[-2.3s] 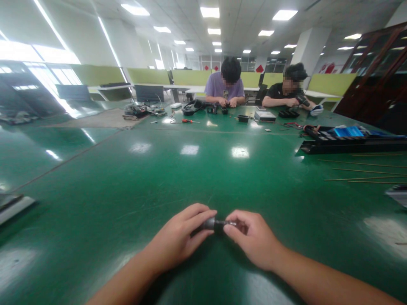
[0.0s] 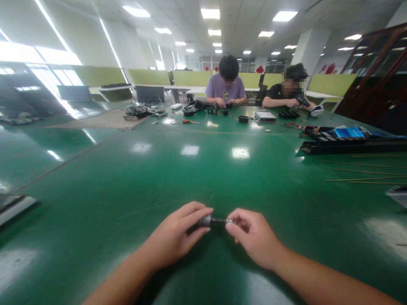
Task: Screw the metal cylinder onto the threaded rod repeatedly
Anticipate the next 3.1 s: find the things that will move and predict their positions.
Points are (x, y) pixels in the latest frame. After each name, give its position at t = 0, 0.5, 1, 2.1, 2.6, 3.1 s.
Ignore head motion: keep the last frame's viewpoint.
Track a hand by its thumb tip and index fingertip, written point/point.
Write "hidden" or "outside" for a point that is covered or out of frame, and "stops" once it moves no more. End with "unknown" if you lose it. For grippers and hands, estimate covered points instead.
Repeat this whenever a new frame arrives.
threaded metal rod: (229, 221) (229, 221) (229, 220) (224, 227) (221, 229) (216, 234)
right hand: (227, 226)/(228, 230) (228, 226)/(227, 228) (228, 225)/(228, 228) (221, 233)/(222, 236) (219, 237)/(217, 237) (217, 241)/(211, 242)

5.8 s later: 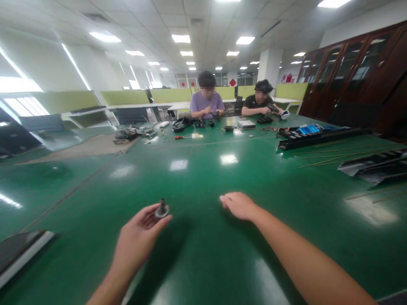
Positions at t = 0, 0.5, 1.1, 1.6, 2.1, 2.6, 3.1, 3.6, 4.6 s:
metal cylinder with dark stem: (162, 210) (214, 203) (215, 206) (216, 208) stops
threaded metal rod: hidden (228, 199) (232, 205) (230, 207) stops
left hand: (179, 212)/(175, 203) (219, 207)/(220, 199) (219, 211)/(221, 203) (220, 213)/(222, 206) stops
right hand: (222, 198)/(226, 210) (233, 211)/(229, 198) (227, 212)/(224, 199) (228, 214)/(223, 207) (225, 212)/(223, 212) stops

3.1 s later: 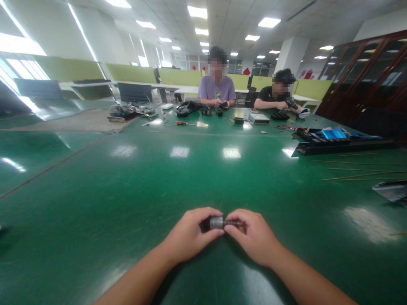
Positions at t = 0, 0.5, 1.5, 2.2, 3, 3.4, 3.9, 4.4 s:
right hand: (227, 227)/(225, 227) (227, 227)/(225, 228) (229, 228)/(227, 229) (230, 228)/(228, 227) (231, 226)/(229, 225) (232, 226)/(231, 225) (235, 226)/(234, 224) (238, 224)/(236, 221)

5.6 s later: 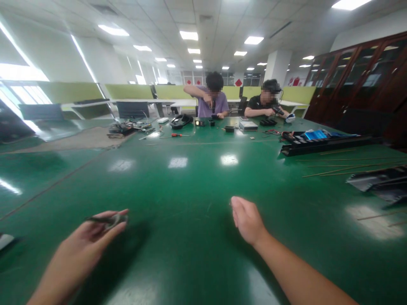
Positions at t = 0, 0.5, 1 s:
right hand: (232, 199)/(234, 216) (224, 205)/(227, 222) (206, 254)/(207, 248)

